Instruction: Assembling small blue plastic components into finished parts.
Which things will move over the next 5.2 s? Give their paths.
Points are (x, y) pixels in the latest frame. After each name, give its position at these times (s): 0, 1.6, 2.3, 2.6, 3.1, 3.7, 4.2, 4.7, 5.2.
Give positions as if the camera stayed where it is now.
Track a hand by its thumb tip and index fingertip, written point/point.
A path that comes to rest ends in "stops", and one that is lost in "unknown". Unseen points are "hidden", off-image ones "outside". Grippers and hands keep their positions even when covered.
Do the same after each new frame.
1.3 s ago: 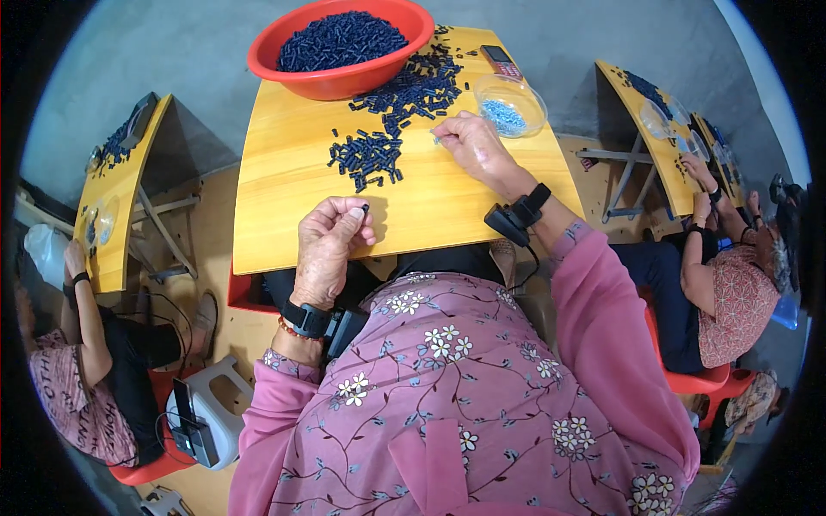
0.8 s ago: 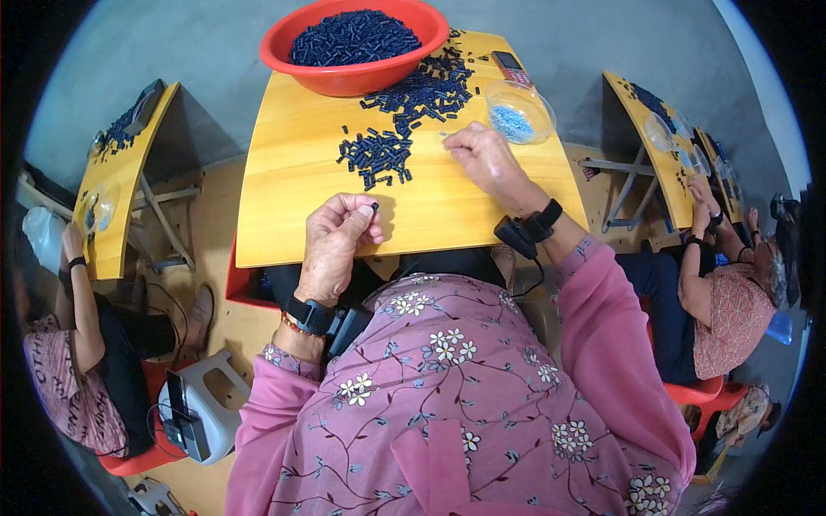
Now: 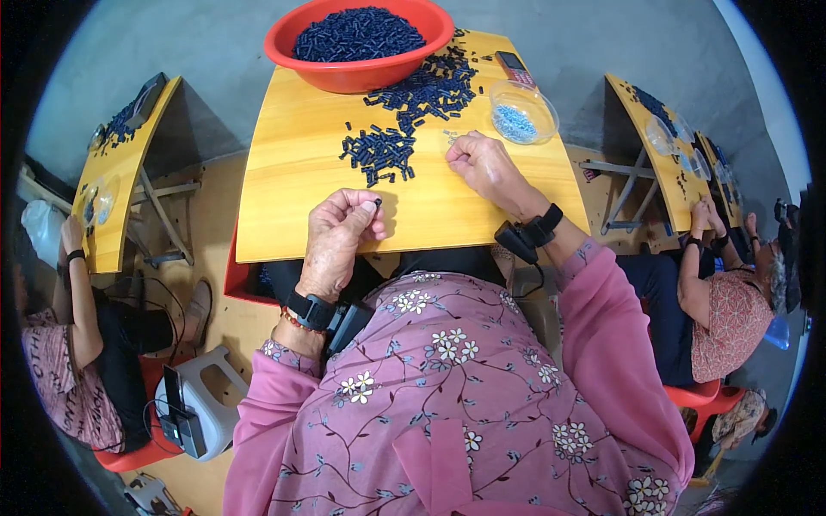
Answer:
dark blue plastic barrel: (377, 203) (382, 203) (373, 202) (379, 204) (388, 216) (362, 197) (359, 195) (365, 196) (371, 201)
small dark blue plastic cap: hidden hidden hidden hidden hidden hidden hidden (405, 193) (384, 186)
tiny light blue insert: hidden (388, 199) (390, 206) (390, 209) (391, 214) (362, 195) (358, 193) (366, 192) (372, 197)
left hand: (371, 202)/(377, 201) (375, 203)/(379, 202) (365, 200)/(368, 200) (374, 206)/(374, 206) (387, 215)/(384, 213) (360, 201)/(363, 192) (357, 200)/(359, 191) (362, 199)/(364, 194) (371, 205)/(371, 201)
right hand: (460, 163)/(459, 163) (398, 194)/(384, 184) (385, 204)/(381, 204) (389, 202)/(387, 203) (398, 217)/(399, 216) (424, 179)/(422, 177) (415, 186)/(415, 182) (412, 198)/(413, 189) (392, 183)/(390, 181)

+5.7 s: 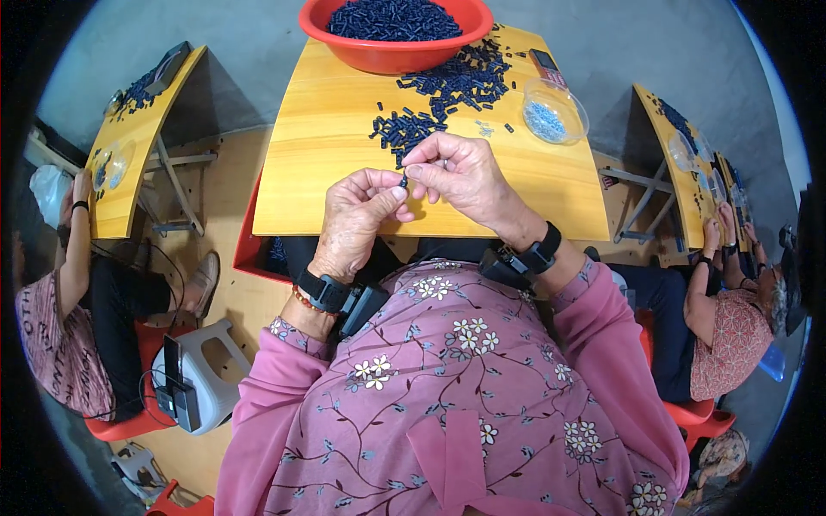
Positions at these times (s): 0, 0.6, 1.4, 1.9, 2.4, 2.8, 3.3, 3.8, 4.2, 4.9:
dark blue plastic barrel: (403, 183) (406, 189) (413, 196) (414, 197) (414, 198) (416, 199) (415, 195) (414, 196) (412, 189) (416, 198)
small dark blue plastic cap: (405, 174) (409, 181) (417, 186) (418, 187) (419, 188) (422, 191) (418, 190) (416, 192) (416, 182) (413, 182)
left hand: (401, 191)/(400, 183) (402, 193)/(407, 189) (403, 199)/(415, 194) stops
right hand: (413, 170)/(409, 167) (417, 176)/(414, 175) (426, 186)/(421, 182) (428, 186)/(424, 184) (428, 188)/(424, 182) (431, 190)/(428, 187) (427, 188)/(426, 186) (424, 193)/(419, 189) (428, 183)/(420, 174) (425, 189)/(418, 186)

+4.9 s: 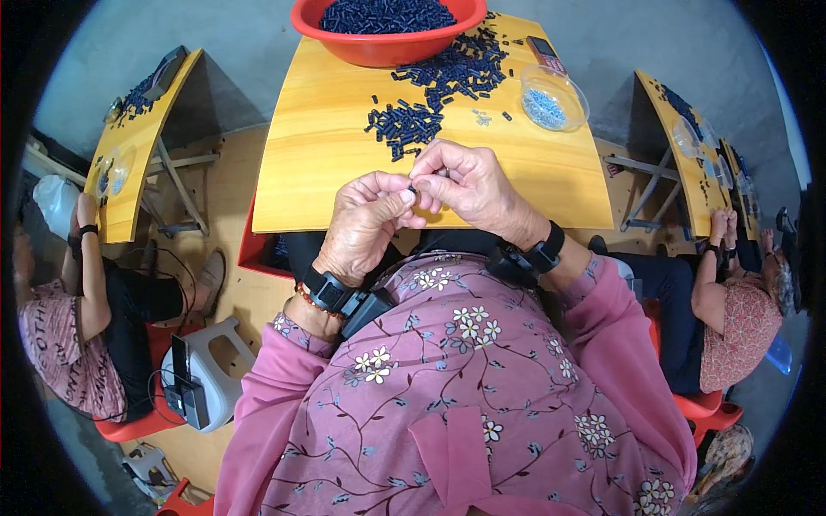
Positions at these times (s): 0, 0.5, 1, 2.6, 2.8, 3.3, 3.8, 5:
left hand: (407, 191)/(412, 186) (393, 183)/(402, 183) (402, 188)/(412, 189) (397, 190)/(408, 192) (398, 190)/(409, 195) (256, 158)/(249, 161) (223, 190)/(214, 194) (431, 169)/(430, 162)
right hand: (421, 181)/(414, 178) (407, 204)/(402, 166) (412, 205)/(407, 173) (409, 211)/(411, 193) (408, 212)/(410, 195) (491, 136)/(489, 130) (483, 126)/(482, 126) (485, 174)/(478, 169)

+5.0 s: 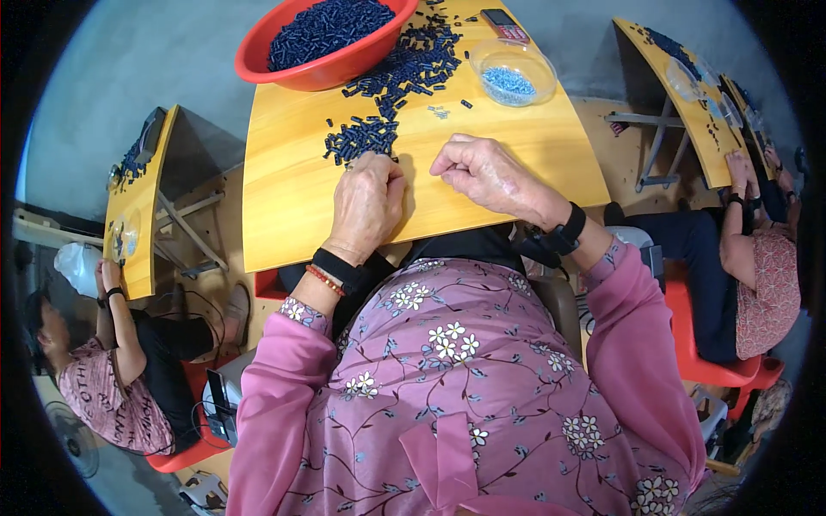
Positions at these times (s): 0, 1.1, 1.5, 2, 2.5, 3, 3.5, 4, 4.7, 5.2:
dark blue plastic barrel: hidden (375, 174) (372, 193) (369, 198) (368, 201) (387, 219) (359, 196) (338, 186) (347, 186) (350, 188)
tiny light blue insert: hidden hidden (377, 180) (368, 193) (365, 193) (362, 193) (359, 193) (338, 183) (347, 184) hidden
left hand: (396, 179)/(393, 173) (375, 183)/(373, 171) (374, 202)/(366, 190) (373, 209)/(361, 198) (367, 210)/(359, 205) (379, 221)/(378, 218) (356, 202)/(355, 195) (337, 191)/(336, 182) (346, 192)/(345, 185) (348, 193)/(348, 185)
right hand: (451, 173)/(442, 169) (430, 166)/(421, 163) (387, 176)/(380, 171) (375, 190)/(370, 187) (378, 200)/(371, 194) (397, 217)/(393, 213) (388, 171)/(380, 170) (385, 161)/(386, 160) (368, 167)/(365, 168) (362, 172)/(356, 171)

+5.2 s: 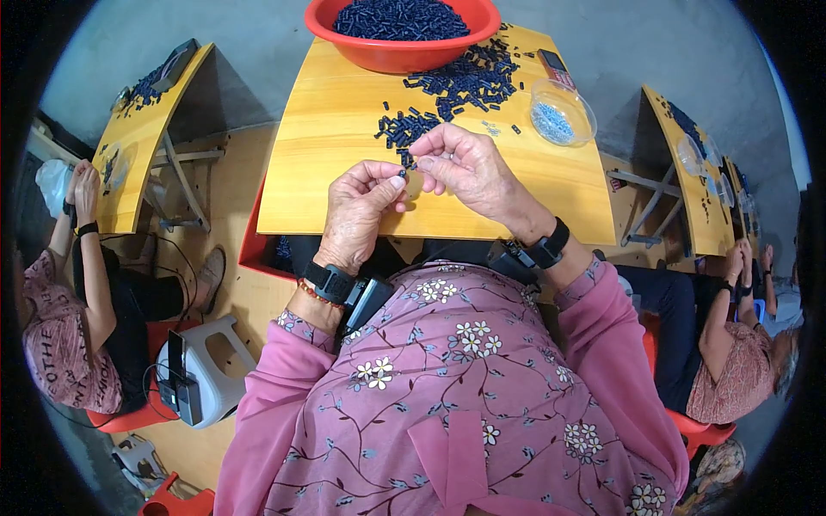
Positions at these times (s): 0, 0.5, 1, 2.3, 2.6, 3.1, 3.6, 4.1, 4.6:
dark blue plastic barrel: (401, 174) (404, 174) (405, 177) (396, 169) (400, 174) (409, 178) (359, 161) (311, 146) hidden
left hand: (398, 178)/(399, 171) (401, 179)/(400, 175) (403, 179)/(403, 178) (391, 174)/(396, 173) (389, 173)/(397, 172) (403, 180)/(407, 184) (409, 188)/(409, 191) (312, 151)/(309, 150) (224, 190)/(213, 194)
right hand: (423, 161)/(415, 159) (417, 162)/(416, 160) (415, 166)/(415, 167) (405, 189)/(400, 161) (404, 188)/(399, 163) (410, 195)/(407, 174) (413, 204)/(418, 193) (458, 165)/(452, 155) (424, 154)/(417, 145)

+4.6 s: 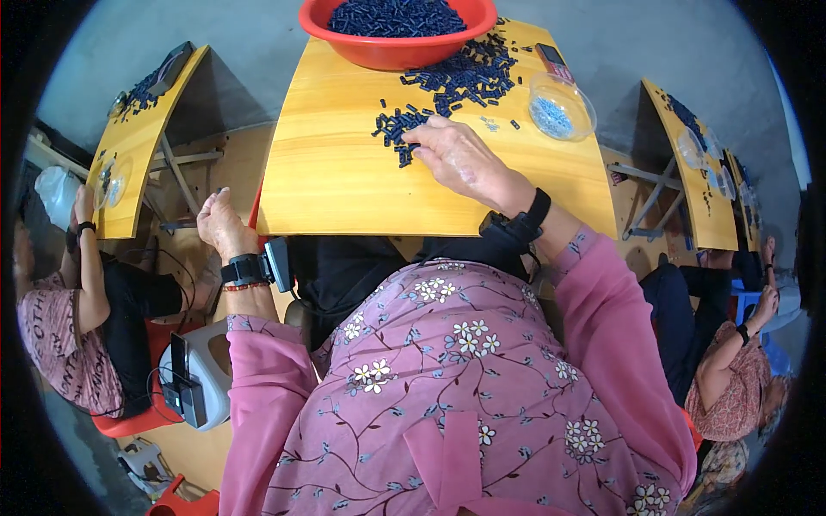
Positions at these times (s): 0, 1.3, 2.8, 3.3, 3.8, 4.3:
dark blue plastic barrel: hidden (385, 159) (397, 171) (406, 174) (409, 177) (413, 177)
tiny light blue insert: hidden hidden (445, 175) (411, 168) (411, 172) (417, 175)
left hand: (223, 190)/(213, 194) (386, 165)/(385, 162) (399, 176)/(396, 165) (406, 180)/(401, 171) (409, 182)/(400, 180) (410, 180)/(403, 182)
right hand: (423, 150)/(416, 141) (402, 160)/(404, 154) (452, 171)/(445, 165) (422, 167)/(416, 160) (418, 170)/(412, 166) (425, 172)/(420, 169)

